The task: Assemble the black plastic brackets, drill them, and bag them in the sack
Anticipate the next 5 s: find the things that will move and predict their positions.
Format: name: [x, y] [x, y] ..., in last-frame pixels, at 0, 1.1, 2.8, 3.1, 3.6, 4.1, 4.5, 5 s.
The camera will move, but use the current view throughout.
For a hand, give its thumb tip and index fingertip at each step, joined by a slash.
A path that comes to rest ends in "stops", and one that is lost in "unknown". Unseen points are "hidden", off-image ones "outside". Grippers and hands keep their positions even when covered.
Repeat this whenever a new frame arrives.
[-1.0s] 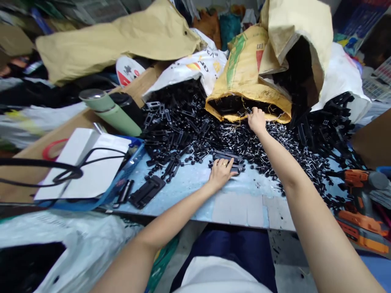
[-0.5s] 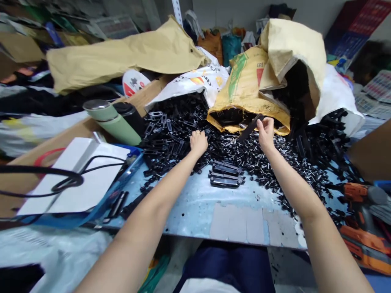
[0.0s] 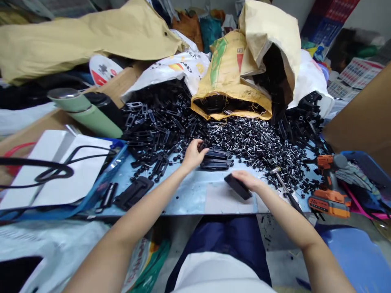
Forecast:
long black plastic bracket body: [238, 186] [231, 185] [233, 193] [235, 195] [232, 199] [235, 200] [230, 200] [237, 202]
short black plastic link: [202, 146] [206, 186] [218, 194] [226, 211] [225, 213] [228, 217] [230, 208] [233, 196]
left hand: [205, 147]/[201, 141] [209, 186]/[210, 182] [224, 193]/[222, 179] [227, 194]/[236, 190] [225, 198]/[235, 190] [231, 199]/[238, 194] [230, 202]/[233, 192] [243, 198]/[247, 194]
right hand: [229, 170]/[229, 178] [228, 186]/[229, 175] [247, 165]/[245, 156] [279, 133]/[284, 129] [287, 137]/[299, 126] [295, 151]/[296, 144] [300, 163]/[295, 156] [247, 209]/[244, 196]

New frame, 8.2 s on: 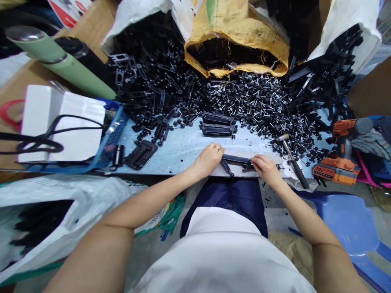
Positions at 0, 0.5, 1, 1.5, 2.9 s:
long black plastic bracket body: [236, 160] [237, 160] [237, 159] [249, 193] [224, 135]
short black plastic link: [227, 167] [227, 167] [226, 167] [238, 193] hidden
thin black bracket strip: [252, 169] [252, 169] [252, 168] [258, 198] hidden
left hand: [217, 153]/[221, 155] [220, 155]/[225, 155] [220, 158]/[225, 155] [240, 177]/[238, 181] [227, 138]/[224, 124]
right hand: [252, 162]/[248, 162] [252, 164]/[247, 161] [250, 171]/[247, 161] [263, 187]/[262, 188] [206, 93]/[209, 90]

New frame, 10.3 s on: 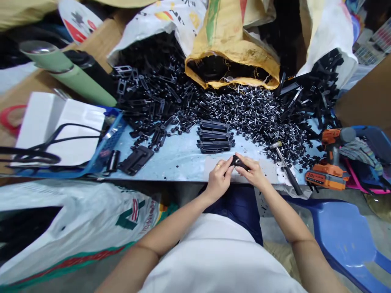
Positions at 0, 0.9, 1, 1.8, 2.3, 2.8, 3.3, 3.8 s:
long black plastic bracket body: [242, 164] [239, 168] [239, 169] [229, 168] [223, 172] [235, 169] stops
short black plastic link: [233, 160] hidden hidden hidden hidden [222, 177] [222, 177] [220, 173]
left hand: [231, 167]/[234, 157] [231, 165]/[240, 164] [229, 166]/[238, 164] [229, 170]/[232, 165] [240, 182]/[235, 169] [249, 152]/[248, 149] [238, 144]/[242, 143] [209, 162]/[215, 165]
right hand: [235, 167]/[231, 153] [304, 119]/[302, 115] [305, 119]/[301, 114] [249, 174]/[253, 168] [243, 179]/[245, 176] [248, 179]/[250, 176] [259, 144]/[257, 142] [254, 149]/[252, 146]

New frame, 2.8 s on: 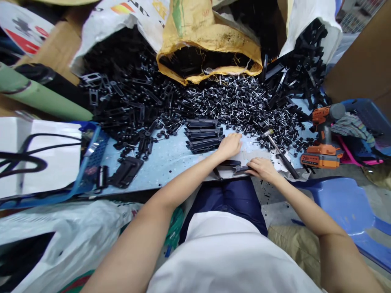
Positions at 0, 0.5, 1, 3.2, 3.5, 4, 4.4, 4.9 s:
long black plastic bracket body: [205, 146] [205, 146] [205, 146] [205, 146] [180, 143] [200, 145] stops
long black plastic bracket body: [229, 164] [229, 164] [226, 164] [205, 161] [195, 151] [202, 154] [198, 158] [198, 158]
left hand: [240, 145]/[240, 142] [228, 139]/[233, 137] [201, 162]/[208, 163] [210, 166]/[209, 153] [197, 152]/[187, 138] [199, 148]/[188, 135] [183, 111]/[189, 110] [217, 168]/[223, 158]
right hand: [244, 172]/[246, 168] [250, 135]/[249, 133] [246, 141]/[244, 138] unknown

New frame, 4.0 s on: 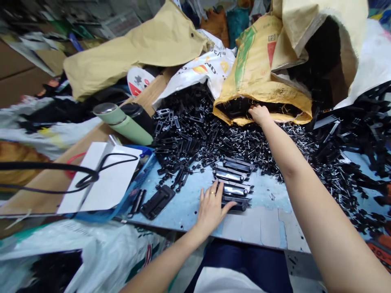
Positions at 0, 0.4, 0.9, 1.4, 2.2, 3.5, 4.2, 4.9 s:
long black plastic bracket body: hidden hidden [249, 111] [257, 220] [280, 235] [260, 227] [256, 232] [261, 230]
short black plastic link: hidden hidden [255, 232] [238, 216] [269, 233] hidden hidden hidden
left hand: [229, 197]/[222, 179] [221, 150]/[227, 149] [246, 233]/[255, 219] [236, 224]/[241, 213] [269, 242]/[272, 225] [255, 230]/[261, 221] [278, 261]/[274, 234] [286, 252]/[280, 231]
right hand: [250, 112]/[248, 113] [251, 119]/[249, 114] [250, 117]/[246, 109] [256, 227]/[250, 208] [275, 246]/[269, 217] [351, 165]/[346, 167] [277, 258]/[280, 248] [285, 255]/[286, 244]

